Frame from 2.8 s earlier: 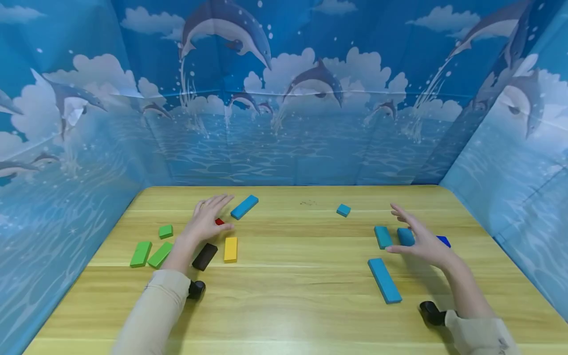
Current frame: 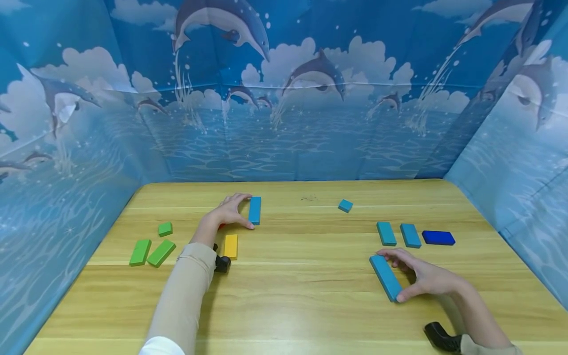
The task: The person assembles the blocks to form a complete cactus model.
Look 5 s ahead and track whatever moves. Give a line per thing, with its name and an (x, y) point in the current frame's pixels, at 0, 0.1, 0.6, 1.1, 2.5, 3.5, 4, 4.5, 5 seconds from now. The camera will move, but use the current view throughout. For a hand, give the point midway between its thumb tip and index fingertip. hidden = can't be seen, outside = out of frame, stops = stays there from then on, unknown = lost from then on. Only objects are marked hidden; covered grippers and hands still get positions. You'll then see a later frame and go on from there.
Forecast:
long light blue block: (255, 210) (255, 210) (255, 209) (275, 223) (320, 316) (322, 319) stops
long light blue block: (386, 278) (386, 278) (385, 279) (386, 278) (385, 276) (322, 261) (319, 262) stops
right hand: (395, 271) (396, 271) (395, 272) (395, 272) (393, 270) (330, 259) (327, 257) (329, 251) (328, 256)

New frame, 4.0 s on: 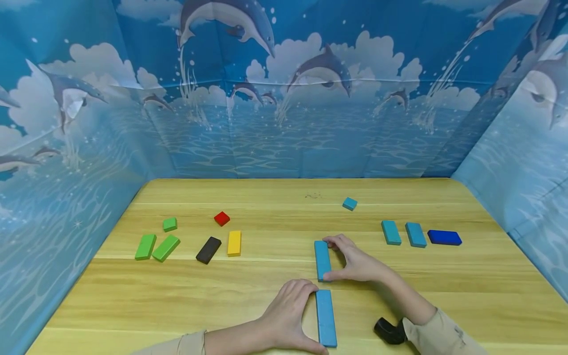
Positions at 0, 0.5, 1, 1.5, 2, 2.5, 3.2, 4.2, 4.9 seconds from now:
small light blue square block: (350, 203) (350, 203) (350, 203) (350, 203) (350, 203) (350, 203) (350, 203) (350, 203) (320, 229)
left hand: (332, 317) (332, 301) (331, 294) stops
right hand: (331, 255) (333, 250) (332, 254) (330, 258) (330, 259) (330, 259) (343, 225) (361, 204) (332, 229)

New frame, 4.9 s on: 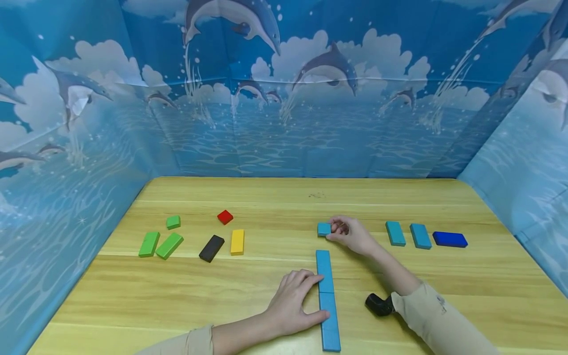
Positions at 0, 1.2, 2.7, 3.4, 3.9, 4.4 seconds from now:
small light blue square block: (324, 229) (321, 242) stops
dark blue block: (450, 239) (450, 239) (450, 239) (450, 239) (451, 240) (418, 246)
right hand: (336, 229) (333, 241) (389, 214) (466, 233) (464, 241) unknown

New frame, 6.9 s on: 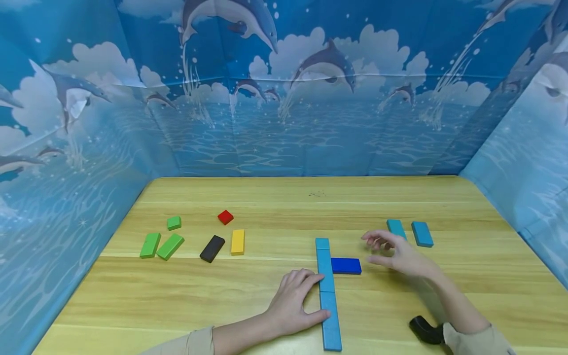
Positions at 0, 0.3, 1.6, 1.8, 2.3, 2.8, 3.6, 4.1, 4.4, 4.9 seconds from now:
medium light blue block: (422, 234) (422, 234) (422, 233) (423, 231) (394, 223) (355, 235) (353, 240) (352, 244) stops
right hand: (374, 248) (417, 223) (435, 232) (436, 231) (405, 224) (366, 235) (365, 236) (365, 240) stops

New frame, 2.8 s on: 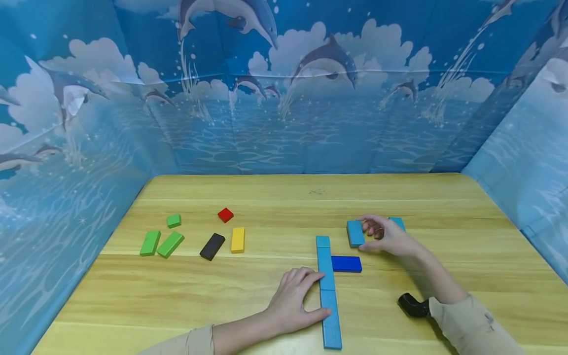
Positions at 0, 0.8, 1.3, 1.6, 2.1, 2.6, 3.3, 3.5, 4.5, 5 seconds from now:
medium light blue block: (398, 226) (398, 226) (398, 226) (398, 226) (398, 226) (398, 226) (398, 229) (398, 229) (349, 216) (348, 217)
right hand: (367, 233) (366, 234) (365, 238) (365, 239) (366, 240) (392, 217) (411, 225) (411, 227) (361, 216) (360, 216)

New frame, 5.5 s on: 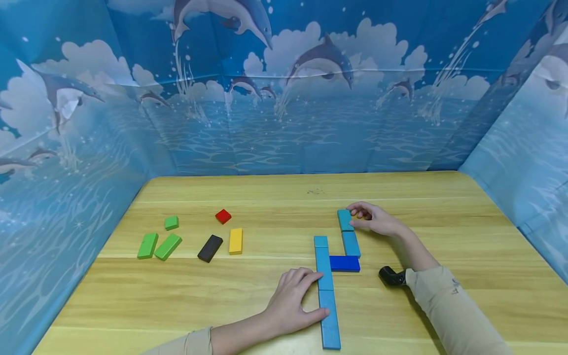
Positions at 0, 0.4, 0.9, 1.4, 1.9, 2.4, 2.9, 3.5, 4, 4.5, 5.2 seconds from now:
right hand: (358, 216) (358, 216) (358, 217) (357, 221) (357, 230) stops

